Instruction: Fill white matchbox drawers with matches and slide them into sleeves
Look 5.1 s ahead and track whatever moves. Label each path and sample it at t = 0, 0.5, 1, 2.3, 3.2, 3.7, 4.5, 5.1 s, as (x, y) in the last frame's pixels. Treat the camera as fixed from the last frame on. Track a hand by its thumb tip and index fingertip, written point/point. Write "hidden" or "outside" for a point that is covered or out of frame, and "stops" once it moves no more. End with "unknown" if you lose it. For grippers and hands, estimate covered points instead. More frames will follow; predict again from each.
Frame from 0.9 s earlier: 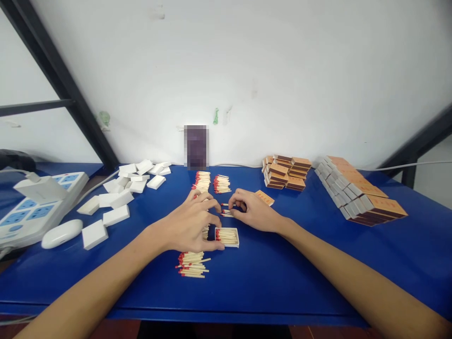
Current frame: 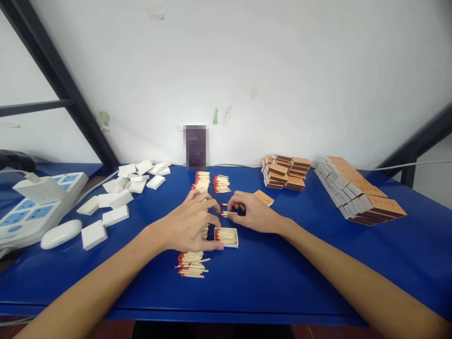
red-tipped match: hidden (223, 192) (223, 192) (227, 198) (225, 202) (226, 206) hidden hidden
right hand: (230, 214)/(230, 214) (229, 193)/(223, 193) (227, 193)/(223, 195) (233, 197)/(228, 198) (229, 203)/(229, 206) (229, 207)/(229, 209) (230, 219)/(230, 213) (231, 218)/(230, 215)

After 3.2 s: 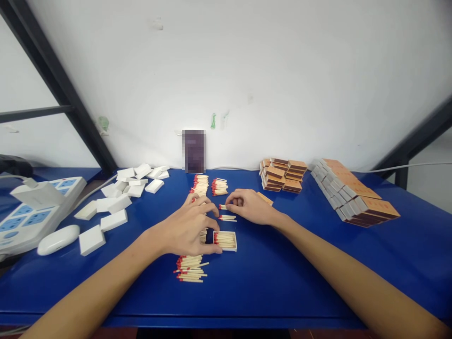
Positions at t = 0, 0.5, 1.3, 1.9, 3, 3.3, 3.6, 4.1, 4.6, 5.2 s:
small bunch of red-tipped matches: (227, 218) (227, 216) (228, 217) (228, 218) (227, 215) (227, 214) (228, 213) (225, 228) stops
right hand: (228, 206)/(228, 209) (228, 210)/(228, 212) (229, 222)/(229, 216) (230, 220)/(229, 218) (228, 216)/(227, 217) (229, 215)/(228, 217) (231, 215)/(230, 215) (231, 231)/(231, 235) (226, 238)/(226, 241) (231, 240)/(231, 240)

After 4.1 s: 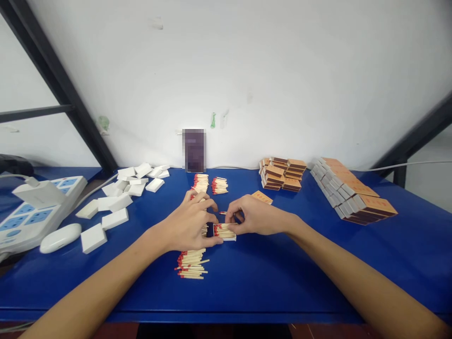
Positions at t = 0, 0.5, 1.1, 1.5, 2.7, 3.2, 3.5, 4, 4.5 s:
right hand: (231, 229)/(230, 233) (226, 236)/(226, 239) (231, 237)/(231, 238) (232, 235)/(232, 235) (233, 229)/(235, 233) (234, 211)/(236, 215) (240, 222)/(239, 222) (239, 218)/(240, 221) (232, 206)/(227, 208)

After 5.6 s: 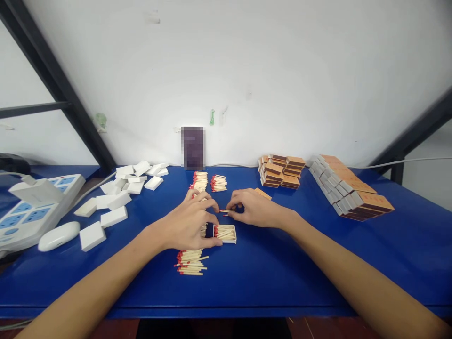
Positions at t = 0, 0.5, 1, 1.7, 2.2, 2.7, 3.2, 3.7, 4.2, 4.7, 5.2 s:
red-tipped match: (227, 213) (225, 211) (225, 212) (225, 214) (226, 213) (227, 215) (228, 214) (223, 228) hidden hidden hidden
red-tipped match: (226, 210) (225, 210) (225, 210) (225, 210) (226, 210) hidden hidden hidden (229, 215) (226, 225) (224, 229)
right hand: (230, 213)/(227, 214) (230, 210)/(229, 214) (231, 212)/(231, 215) (231, 217)/(231, 219) (226, 214)/(225, 213) (230, 217)/(231, 217) (235, 216)/(234, 216) (228, 233)/(227, 236) (238, 215)/(238, 217) (228, 226)/(233, 228) (224, 233)/(230, 230)

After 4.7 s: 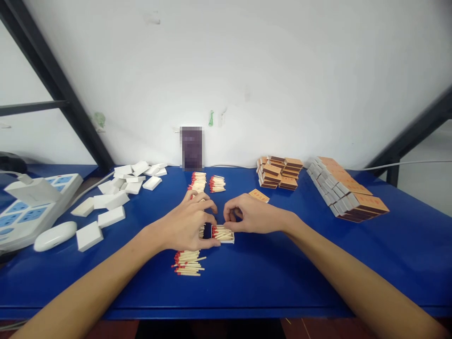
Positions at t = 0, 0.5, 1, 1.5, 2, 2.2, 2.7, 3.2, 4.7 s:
left hand: (221, 246)/(215, 231) (221, 246)/(215, 232) (221, 246)/(216, 230) (222, 246)/(217, 231) (222, 246)/(215, 231) (222, 246)/(214, 232) (222, 245)/(215, 232) (223, 246)/(216, 233) (228, 284)/(213, 252)
right hand: (225, 227)/(231, 228) (222, 234)/(228, 230) (224, 235)/(226, 228) (225, 238)/(226, 235) (225, 237)/(224, 234) (223, 238)/(222, 237) (222, 238)/(222, 238) (223, 238)/(222, 238) (226, 236)/(228, 234)

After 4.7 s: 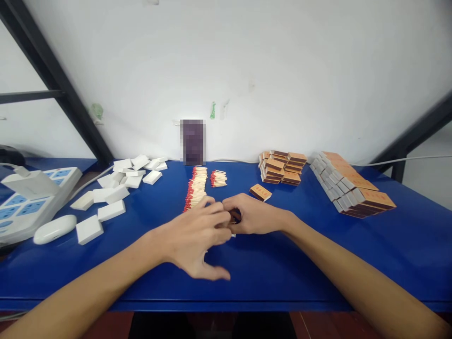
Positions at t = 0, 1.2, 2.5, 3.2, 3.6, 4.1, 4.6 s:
left hand: (229, 277)/(214, 245) (220, 237)/(210, 222) stops
right hand: (226, 230)/(229, 228) (220, 217)/(224, 219) (221, 227)/(229, 224) (222, 228)/(229, 227) (225, 227)/(227, 228) (226, 227)/(240, 225) (222, 192)/(217, 186)

